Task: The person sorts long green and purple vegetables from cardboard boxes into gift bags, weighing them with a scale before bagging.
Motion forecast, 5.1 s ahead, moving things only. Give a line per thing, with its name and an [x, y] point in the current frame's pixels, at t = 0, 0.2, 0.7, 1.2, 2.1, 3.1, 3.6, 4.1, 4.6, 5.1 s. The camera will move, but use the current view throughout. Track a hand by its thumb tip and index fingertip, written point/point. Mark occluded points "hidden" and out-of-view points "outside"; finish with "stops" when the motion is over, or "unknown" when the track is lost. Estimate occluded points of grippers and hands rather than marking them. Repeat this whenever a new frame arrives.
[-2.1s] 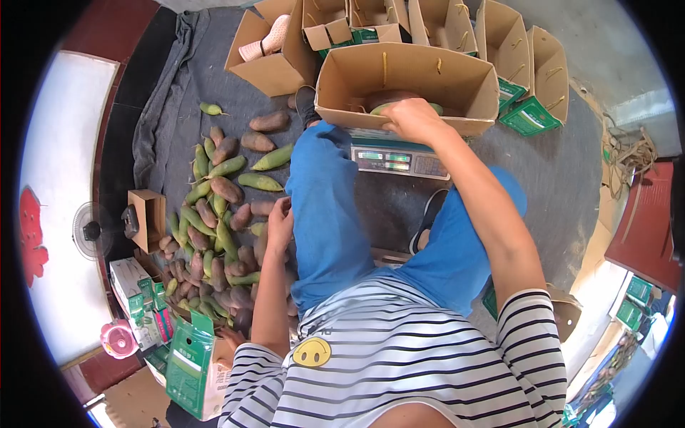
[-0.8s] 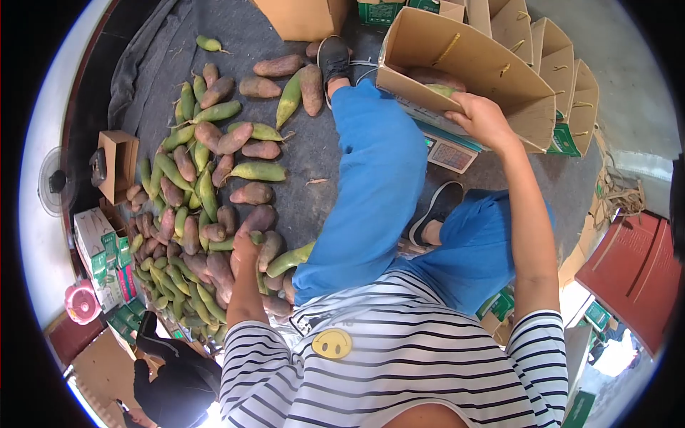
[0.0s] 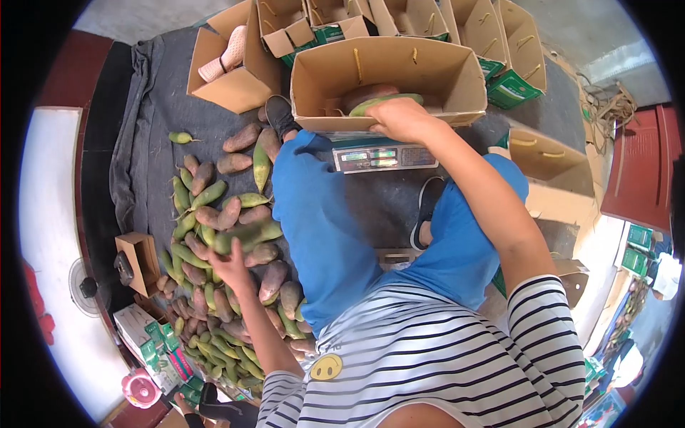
green and white cardboard gift bag: [548, 173] [548, 173] [548, 173] [535, 143] [603, 113] outside [434, 7] stops
green and white cardboard gift bag: [562, 284] [562, 284] [562, 284] [562, 284] [562, 284] [562, 284] [562, 284] [562, 284] [534, 284] [563, 122]
long green radish: [246, 235] [205, 143] [377, 84] stops
left hand: [233, 239]/[216, 238] [178, 183]/[162, 181] [379, 98]/[368, 97] [401, 136]/[390, 124] [401, 132]/[396, 122] [395, 136]/[395, 122] [402, 137]/[395, 123] [395, 129]/[392, 122] stops
right hand: [376, 130]/[372, 120] [375, 131]/[372, 121] [391, 139]/[396, 138] [504, 105]/[506, 92] [641, 127]/[639, 121] [398, 22]/[394, 16] [486, 148]/[481, 138] [520, 180]/[524, 165] [527, 255]/[530, 257] [546, 144]/[554, 141]

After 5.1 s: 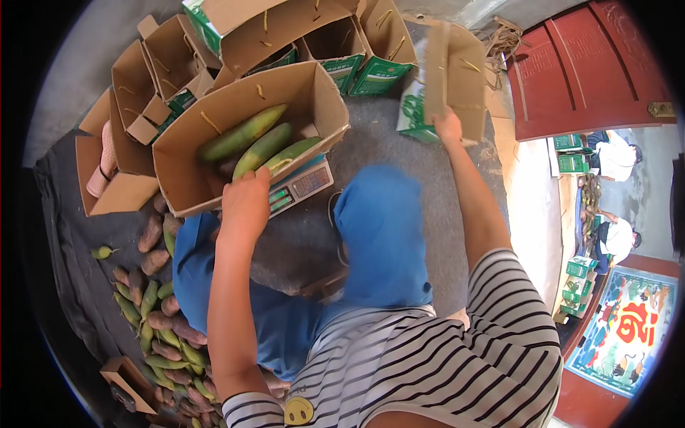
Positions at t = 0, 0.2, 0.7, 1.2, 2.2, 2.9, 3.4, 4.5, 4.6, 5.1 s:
green and white cardboard gift bag: [444, 86] [428, 75] [411, 81] [427, 84] stops
long green radish: [221, 367] [221, 367] [221, 367] [221, 367] hidden [165, 321] [243, 165] stops
left hand: [264, 187]/[260, 183] [257, 193]/[261, 183] [260, 192]/[262, 181] [268, 183]/[269, 178] [229, 339]/[220, 335] [168, 331]/[153, 333] [151, 228]/[131, 218] [234, 193]/[220, 186] [232, 192]/[217, 183] [197, 316]/[188, 313]
right hand: [433, 115]/[441, 107] [418, 100]/[425, 97] [419, 83]/[429, 68] [248, 187]/[235, 168] [266, 189]/[266, 177] [276, 185]/[277, 171] [274, 183]/[277, 170] [247, 180]/[263, 161] [250, 184]/[262, 163] [267, 186]/[269, 173]

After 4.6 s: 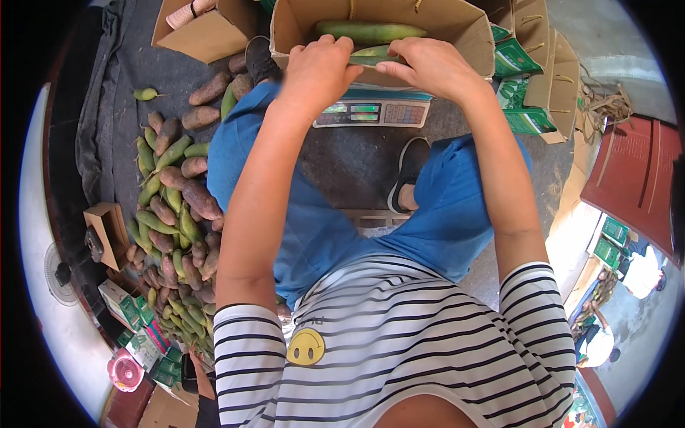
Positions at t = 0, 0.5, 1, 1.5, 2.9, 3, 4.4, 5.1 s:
green and white cardboard gift bag: [381, 37] [381, 44] [381, 44] [381, 44] [386, 36] [386, 36] [508, 272] [494, 283]
curved green radish: [264, 250] [264, 250] [283, 233] [223, 174] [365, 41] [365, 41] hidden hidden
left hand: [355, 65]/[344, 50] [222, 182]/[214, 175] [290, 256]/[273, 241] [239, 199]/[228, 188] [359, 78]/[359, 65] [359, 77]/[360, 66] [530, 209]/[535, 203] [371, 102]/[373, 88]
right hand: [381, 68]/[400, 59] [392, 82]/[399, 72] [389, 83]/[394, 72] [394, 84]/[396, 71] outside outside [491, 300]/[488, 303] [555, 242]/[562, 236]

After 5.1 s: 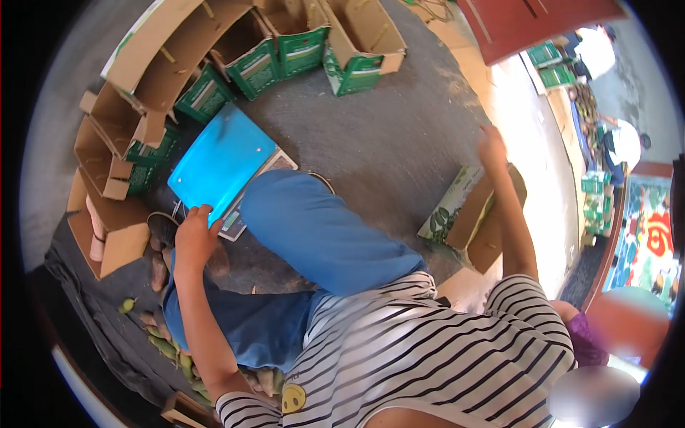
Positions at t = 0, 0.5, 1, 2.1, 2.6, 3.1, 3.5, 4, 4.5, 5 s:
green and white cardboard gift bag: [362, 43] [356, 37] [398, 113] [185, 150] [187, 154] [195, 159] stops
long green radish: hidden hidden hidden hidden [202, 395] [202, 395] [242, 377] [191, 353] [127, 256] [142, 240]
left hand: [214, 222]/[208, 211] [215, 225]/[203, 218] [219, 228]/[208, 219] [238, 225]/[236, 212] [229, 221]/[227, 210] [214, 349]/[201, 348] [262, 355]/[250, 349] [216, 336]/[204, 341] [132, 255]/[121, 256] [282, 352]/[265, 355]
right hand: [480, 137]/[481, 125] [354, 67]/[360, 61] [397, 143]/[403, 133] [200, 162]/[188, 156] [199, 182]/[194, 178] [198, 187]/[191, 182] [197, 190]/[191, 184] [202, 182]/[199, 180] [201, 182]/[199, 178] [197, 195]/[192, 189]

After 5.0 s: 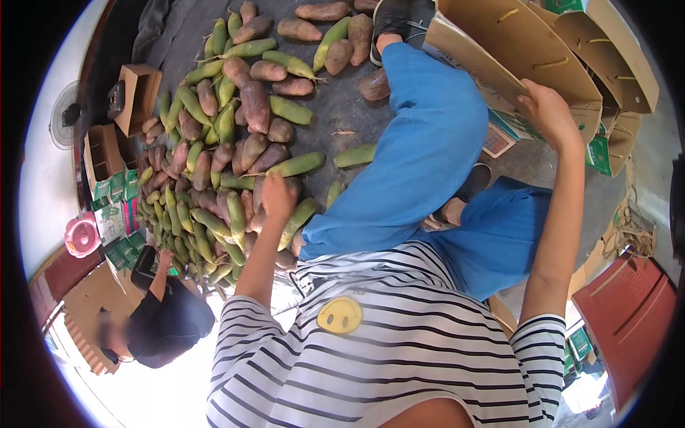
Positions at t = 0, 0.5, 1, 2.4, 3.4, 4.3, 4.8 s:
green and white cardboard gift bag: hidden hidden hidden hidden hidden [488, 317] [563, 281]
long green radish: [527, 51] [515, 57] [506, 62] [506, 62] [506, 62] hidden hidden
purple radish: hidden [263, 192] [299, 173] hidden hidden hidden hidden
long green radish: [298, 221] [298, 221] [298, 221] [298, 221] hidden [505, 54] [484, 64]
left hand: [292, 191]/[279, 172] [277, 231]/[267, 199] [312, 185]/[289, 163] [311, 190]/[300, 174] [303, 210]/[301, 206] [534, 83]/[556, 67] [525, 107]/[536, 97]
right hand: [524, 99]/[523, 88] [524, 97]/[523, 83] [525, 101]/[525, 93] [523, 101]/[525, 91] [522, 103]/[524, 90] [530, 313]/[531, 329] [556, 283]/[561, 284]

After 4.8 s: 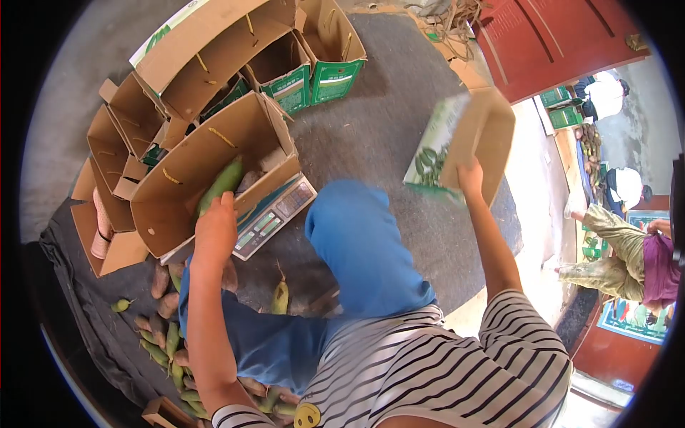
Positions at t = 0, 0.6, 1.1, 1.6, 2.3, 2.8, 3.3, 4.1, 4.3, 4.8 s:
green and white cardboard gift bag: [462, 148] [374, 58] [369, 71] stops
green radish with thin root: [280, 296] [280, 296] [280, 296] [280, 296] [280, 296] [280, 296] [282, 300] [197, 194] stops
left hand: [233, 214]/[228, 195] [229, 215]/[227, 204] [182, 303]/[154, 298] [337, 381]/[329, 382] [320, 369]/[312, 367] [289, 328]/[270, 318] [284, 325]/[283, 323] [179, 301]/[157, 298] [250, 336]/[239, 332] [310, 362]/[308, 359]
right hand: [459, 162]/[464, 154] [375, 63]/[380, 53] [217, 236]/[195, 222] [221, 227]/[203, 218] [219, 218]/[213, 211] [217, 225]/[212, 217] stops

